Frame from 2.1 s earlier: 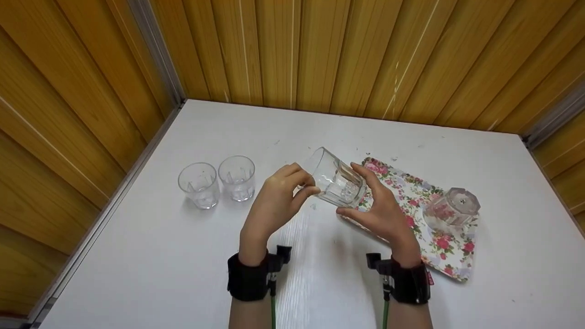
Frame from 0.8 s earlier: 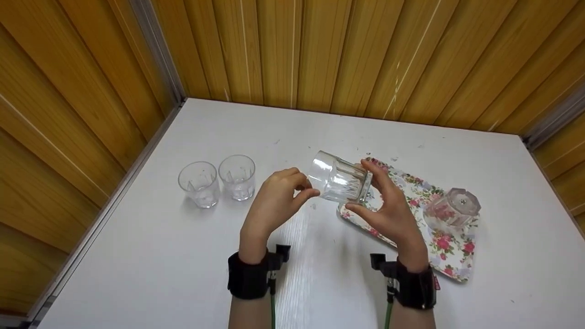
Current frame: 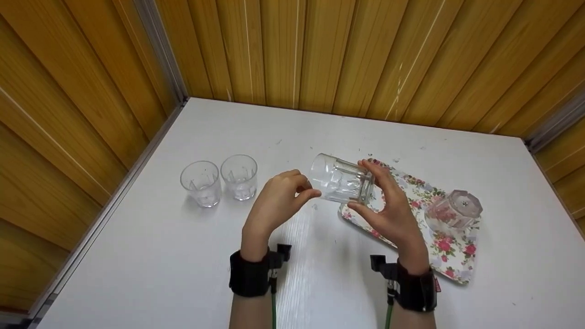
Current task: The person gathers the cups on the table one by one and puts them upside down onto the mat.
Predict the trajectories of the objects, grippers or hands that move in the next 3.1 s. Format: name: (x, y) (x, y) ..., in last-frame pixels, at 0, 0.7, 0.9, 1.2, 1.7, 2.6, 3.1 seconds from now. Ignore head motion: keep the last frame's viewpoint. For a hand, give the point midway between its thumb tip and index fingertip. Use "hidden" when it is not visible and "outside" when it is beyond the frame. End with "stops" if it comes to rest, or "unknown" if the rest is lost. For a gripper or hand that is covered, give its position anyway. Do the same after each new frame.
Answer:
clear faceted glass cup: (342, 180) (342, 181) (343, 182) (346, 184) (348, 185) (353, 188) (359, 189)
right hand: (361, 187) (360, 183) (362, 183) (365, 180) (367, 178) (371, 176) (375, 174)

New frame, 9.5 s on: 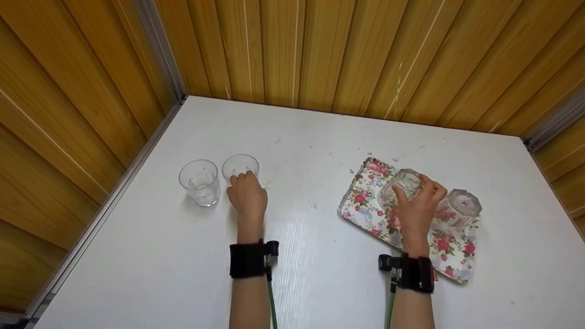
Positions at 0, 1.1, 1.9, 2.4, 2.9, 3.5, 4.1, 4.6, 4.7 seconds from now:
clear faceted glass cup: (241, 173) (241, 173) (246, 173) (249, 172) (256, 171) (263, 168) (270, 166) (280, 165) (283, 165)
left hand: (259, 187) (257, 187) (262, 184) (262, 180) (266, 179) (272, 176) (277, 176) (286, 175) (286, 175)
right hand: (413, 184) (418, 183) (414, 179) (413, 179) (410, 178) (404, 178) (396, 176) (385, 175) (381, 175)

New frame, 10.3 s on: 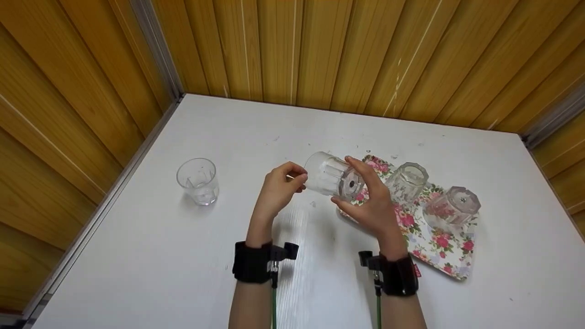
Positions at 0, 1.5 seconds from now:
clear faceted glass cup: (334, 176) (345, 184)
left hand: (312, 178) (277, 170)

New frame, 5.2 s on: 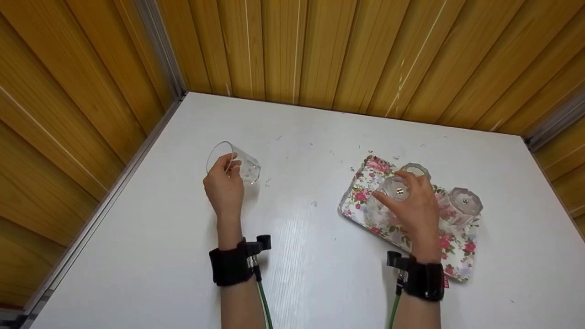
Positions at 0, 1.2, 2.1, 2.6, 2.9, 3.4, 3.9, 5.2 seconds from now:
clear faceted glass cup: (387, 199) (401, 206) (412, 209) (414, 210) stops
clear faceted glass cup: (233, 164) (242, 165) (244, 165) (246, 165) (246, 166) (250, 165) (255, 164) (285, 163)
left hand: (241, 164) (244, 164) (245, 164) (246, 164) (246, 164) (248, 163) (253, 163) (276, 162)
right hand: (389, 186) (401, 194) (417, 193) (420, 198) (420, 198) (411, 189) (395, 182) (367, 180)

